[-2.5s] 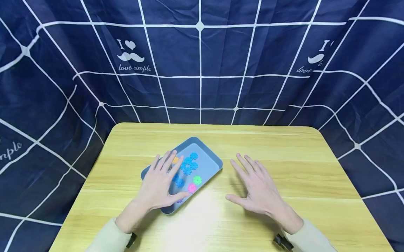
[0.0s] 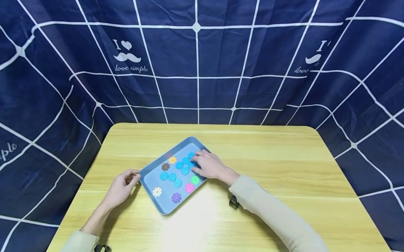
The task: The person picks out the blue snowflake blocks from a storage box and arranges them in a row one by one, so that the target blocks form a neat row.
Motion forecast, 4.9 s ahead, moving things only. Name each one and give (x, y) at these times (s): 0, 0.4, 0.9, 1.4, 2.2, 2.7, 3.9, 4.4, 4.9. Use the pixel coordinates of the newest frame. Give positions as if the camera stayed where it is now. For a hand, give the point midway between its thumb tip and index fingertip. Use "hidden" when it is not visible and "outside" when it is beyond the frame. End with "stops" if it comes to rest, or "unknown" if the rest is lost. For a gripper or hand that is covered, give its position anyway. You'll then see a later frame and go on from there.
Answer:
blue snowflake block: (191, 165) (190, 165) (191, 165) (192, 167) (200, 160) (211, 150) (218, 147) stops
right hand: (196, 166) (196, 167) (196, 166) (198, 166) (208, 160) (219, 150) (226, 146) stops

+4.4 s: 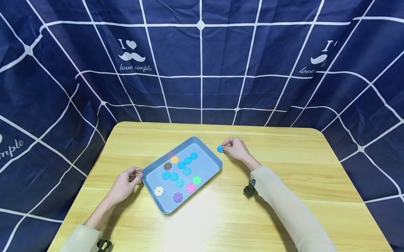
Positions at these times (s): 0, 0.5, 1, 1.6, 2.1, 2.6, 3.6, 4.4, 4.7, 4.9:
right hand: (229, 147) (229, 147) (229, 147) (214, 150) (201, 160) (198, 165) (191, 172) (194, 172) (196, 169) (198, 168)

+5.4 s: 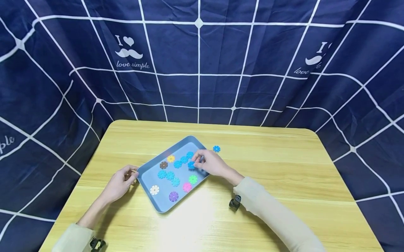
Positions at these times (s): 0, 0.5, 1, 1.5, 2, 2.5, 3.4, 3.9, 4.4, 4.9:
blue snowflake block: (191, 165) (201, 160) (211, 152) (219, 148) (224, 148) stops
right hand: (199, 164) (208, 159) (219, 152) (228, 148) (233, 148) (233, 147) (234, 148) (233, 147) (223, 144) (211, 146)

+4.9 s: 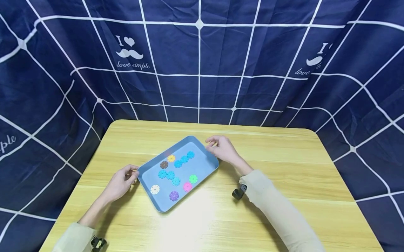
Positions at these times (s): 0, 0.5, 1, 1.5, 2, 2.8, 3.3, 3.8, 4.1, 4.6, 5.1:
blue snowflake block: (190, 155) (190, 155) (190, 155) (190, 155) (189, 156) (189, 158) (188, 157) (187, 157) (190, 155) (200, 152) (214, 149)
right hand: (211, 145) (202, 149) (196, 153) (195, 154) (193, 157) (193, 159) (193, 158) (194, 156) (197, 154) (207, 152) (221, 149)

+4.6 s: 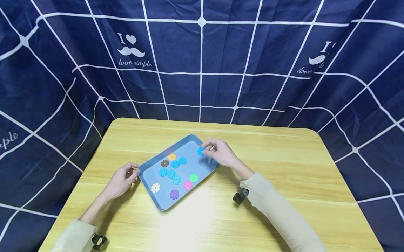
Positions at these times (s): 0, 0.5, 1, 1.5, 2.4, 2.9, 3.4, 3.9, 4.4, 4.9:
blue snowflake block: (201, 151) (215, 148) (227, 146) (234, 147) stops
right hand: (208, 150) (222, 148) (235, 145) (242, 146) (242, 147) (242, 148) (243, 147) (238, 148) (226, 148) (211, 151)

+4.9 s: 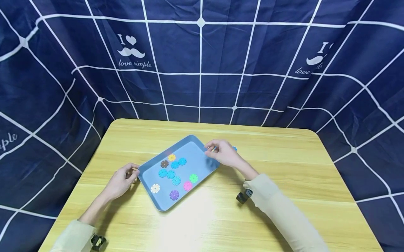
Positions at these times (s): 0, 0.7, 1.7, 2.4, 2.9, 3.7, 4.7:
blue snowflake block: (182, 162) (182, 162) (182, 162) (182, 162) (182, 162) (188, 162) (207, 155)
right hand: (211, 151) (196, 155) (188, 160) (187, 163) (189, 163) (195, 161) (215, 155)

